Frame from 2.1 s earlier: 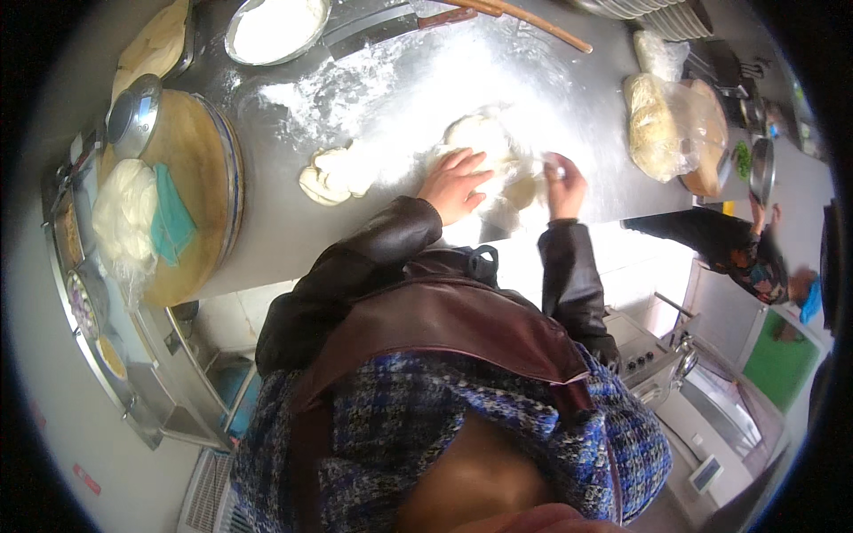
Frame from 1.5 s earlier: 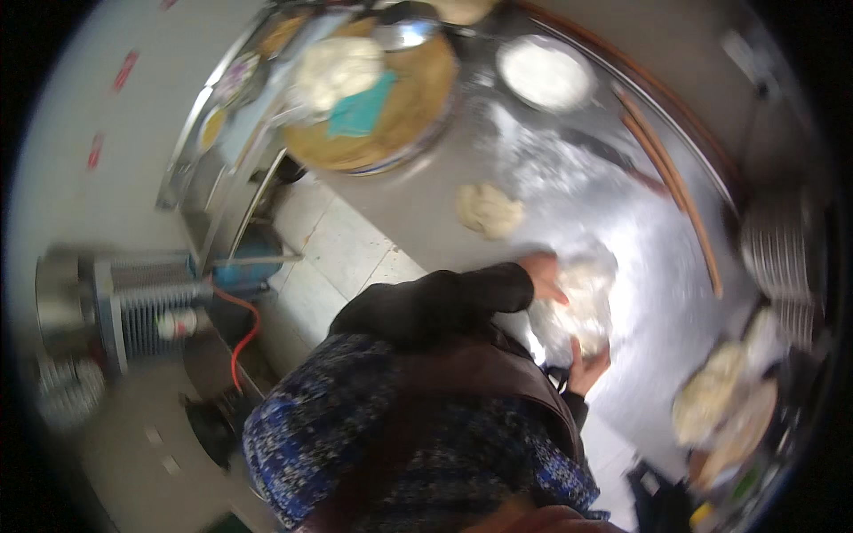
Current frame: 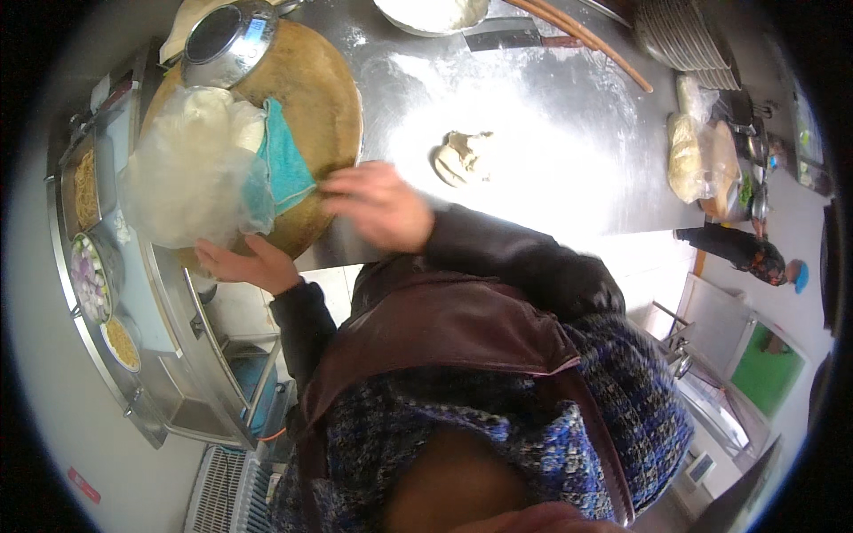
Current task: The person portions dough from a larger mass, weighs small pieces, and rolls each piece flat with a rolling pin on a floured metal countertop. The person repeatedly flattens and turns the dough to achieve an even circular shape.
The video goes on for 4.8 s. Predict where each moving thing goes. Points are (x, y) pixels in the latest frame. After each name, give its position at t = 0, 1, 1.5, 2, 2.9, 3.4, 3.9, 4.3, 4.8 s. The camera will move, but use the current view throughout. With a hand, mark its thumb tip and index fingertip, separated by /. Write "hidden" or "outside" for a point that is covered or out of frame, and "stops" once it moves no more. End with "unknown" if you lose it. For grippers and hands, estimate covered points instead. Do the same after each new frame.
small piece of dough: (464, 159) (537, 188) (519, 180) (516, 191) (541, 172) (559, 176) (545, 143) (575, 174) (577, 137)
left hand: (247, 229)/(206, 234) (538, 187)/(535, 166) (522, 187)/(504, 180) (514, 200)/(506, 182) (533, 202)/(532, 198) (552, 174)/(553, 158) (558, 160)/(553, 155) (560, 176)/(566, 152) (585, 148)/(575, 145)
right hand: (367, 212)/(337, 200) (545, 167)/(547, 156) (527, 143)/(529, 146) (521, 180)/(523, 173) (549, 149)/(550, 149) (570, 160)/(570, 156) (552, 112)/(550, 113) (591, 167)/(589, 156) (597, 114)/(581, 118)

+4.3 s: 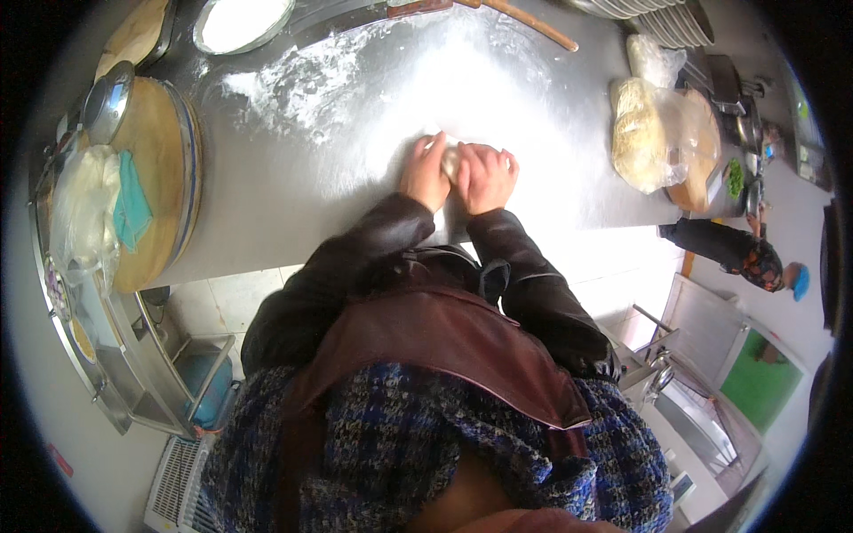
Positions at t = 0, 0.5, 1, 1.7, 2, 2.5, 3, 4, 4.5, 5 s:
small piece of dough: (454, 163) (462, 117) (425, 147) (436, 148) (445, 113) (447, 126) (456, 137) (468, 97) (475, 102) (471, 136)
left hand: (436, 167)/(441, 137) (466, 128)/(459, 126) (422, 166)/(417, 164) (439, 164)/(428, 154) (452, 125)/(443, 122) (451, 136)/(433, 118) (459, 147)/(442, 118) (479, 111)/(459, 102) (473, 112)/(461, 87) (468, 136)/(465, 114)
right hand: (465, 151)/(464, 137) (482, 84)/(467, 93) (424, 126)/(429, 120) (437, 133)/(444, 128) (457, 73)/(448, 91) (460, 105)/(462, 101) (462, 117)/(468, 114) (472, 63)/(477, 68) (494, 73)/(495, 86) (475, 133)/(483, 118)

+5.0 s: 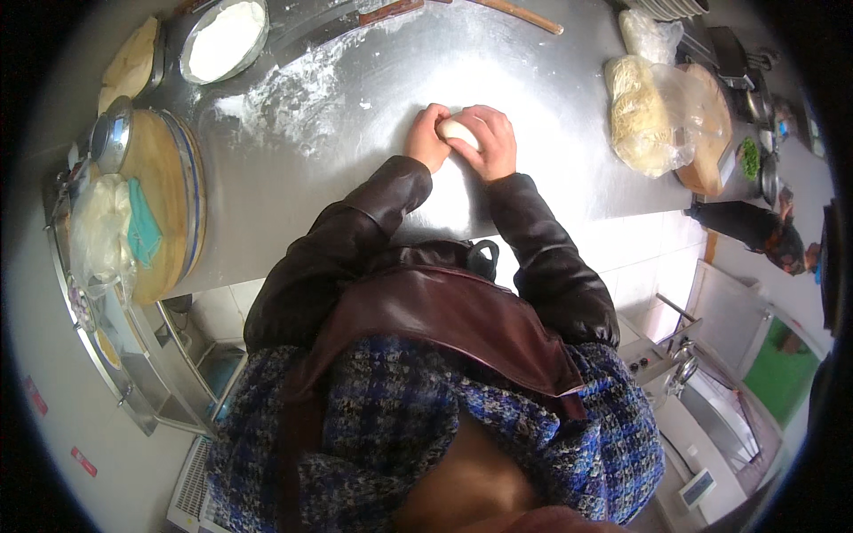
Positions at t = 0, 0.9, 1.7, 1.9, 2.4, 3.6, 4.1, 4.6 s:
small piece of dough: (457, 133) (424, 195) (435, 178) (430, 174) (419, 185) hidden (430, 188) (430, 188)
wooden-handled cleaver: (340, 25) (340, 25) (340, 25) (340, 25) (340, 27) (203, 103) stops
left hand: (458, 133)/(452, 111) (400, 168)/(410, 147) (440, 189)/(443, 150) (431, 171)/(434, 135) (464, 202)/(465, 159) (446, 184)/(448, 171) (151, 139)/(119, 153) (180, 133)/(147, 128)
right hand: (458, 130)/(465, 114) (431, 171)/(433, 148) (382, 173)/(377, 156) (386, 175)/(380, 161) (427, 30)/(413, 9) (248, 128)/(238, 115) (442, 82)/(439, 77) (341, 47)/(343, 42)

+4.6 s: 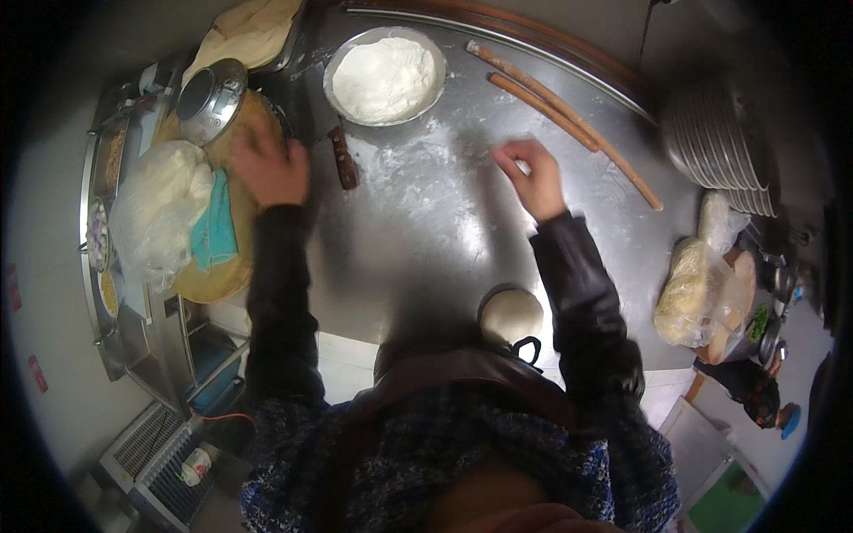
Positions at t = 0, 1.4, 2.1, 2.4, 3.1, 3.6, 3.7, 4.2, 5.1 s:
small piece of dough: (512, 316) (509, 306) (532, 259) (530, 262) (536, 268) (528, 262) (527, 272) (519, 271) (519, 271)
long wooden rolling pin: (576, 116) (576, 116) (576, 116) (576, 116) (592, 128) (557, 169) (552, 186) (510, 274) (492, 238)
left hand: (292, 146)/(258, 121) (467, 281)/(466, 246) (512, 243)/(502, 216) (522, 264)/(514, 229) (547, 284)/(556, 246) (542, 250)/(523, 230) (543, 265)/(524, 246) (451, 286)/(444, 265) (446, 211)/(425, 181)
right hand: (497, 160)/(499, 154) (523, 310)/(544, 289) (557, 258)/(571, 239) (539, 262)/(547, 230) (604, 162)/(610, 142) (590, 240)/(592, 229) (586, 264)/(589, 258) (558, 268)/(556, 247) (537, 190)/(547, 158)

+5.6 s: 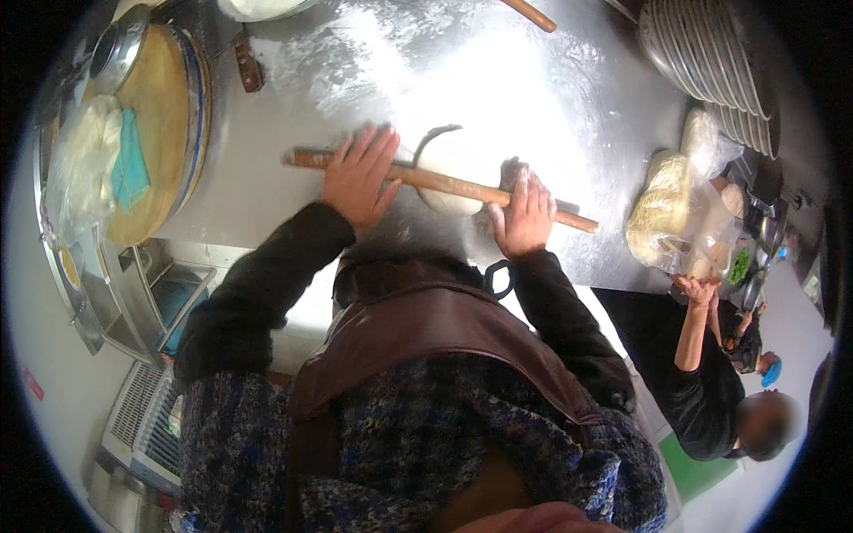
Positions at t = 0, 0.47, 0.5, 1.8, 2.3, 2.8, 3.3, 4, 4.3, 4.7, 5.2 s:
small piece of dough: (457, 171) (457, 171) (457, 171) (462, 150) (451, 165) (451, 165) (451, 165) (451, 165) (443, 169) stops
long wooden rolling pin: (443, 183) (459, 132) (453, 143) (462, 128) (446, 140) (451, 145) (446, 167) (472, 151) (461, 158) (465, 155) (471, 156)
short wooden rolling pin: (528, 12) (528, 12) (528, 12) (528, 12) (528, 12) (528, 12) (528, 12) (528, 12) (528, 12) outside outside
left hand: (396, 173)/(397, 132) (424, 91)/(412, 50) (416, 111)/(405, 70) (466, 111)/(457, 103) (388, 104)/(379, 62) (400, 124)/(396, 85) (397, 167)/(401, 136) (459, 120)/(460, 80) (466, 132)/(461, 112) outside outside
right hand: (500, 194)/(524, 162) (524, 121)/(548, 96) (519, 136)/(542, 110) (507, 153)/(517, 130) (495, 133)/(519, 102) (503, 145)/(518, 117) (502, 196)/(511, 169) (499, 188)/(524, 166) (503, 198)/(508, 181) (502, 208)/(506, 187) (496, 204)/(501, 180)

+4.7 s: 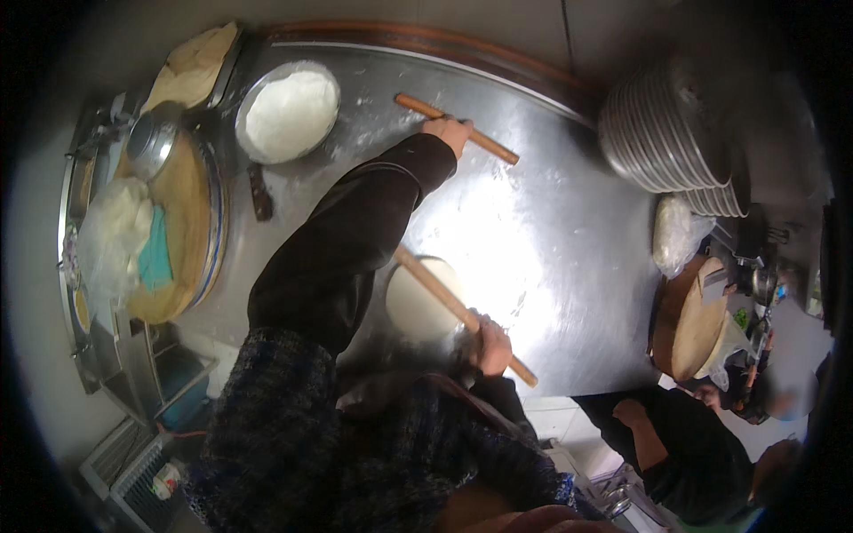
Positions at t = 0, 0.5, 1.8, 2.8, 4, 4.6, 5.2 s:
long wooden rolling pin: (439, 290) (441, 297) (423, 320) (429, 288) (443, 272) (461, 285) (460, 255)
short wooden rolling pin: (458, 128) (458, 56) hidden hidden hidden hidden hidden
left hand: (459, 136)/(471, 124) (476, 79)/(490, 69) (353, 305)/(352, 280) (361, 271)/(356, 239) (397, 241)/(392, 204) (447, 223)/(459, 187) (423, 207)/(431, 176)
right hand: (478, 333)/(480, 314) (472, 330)/(475, 309) (470, 336)/(479, 313) (460, 280)/(480, 249) (473, 254)/(501, 226) (504, 289)/(530, 270) (505, 236)/(530, 213)

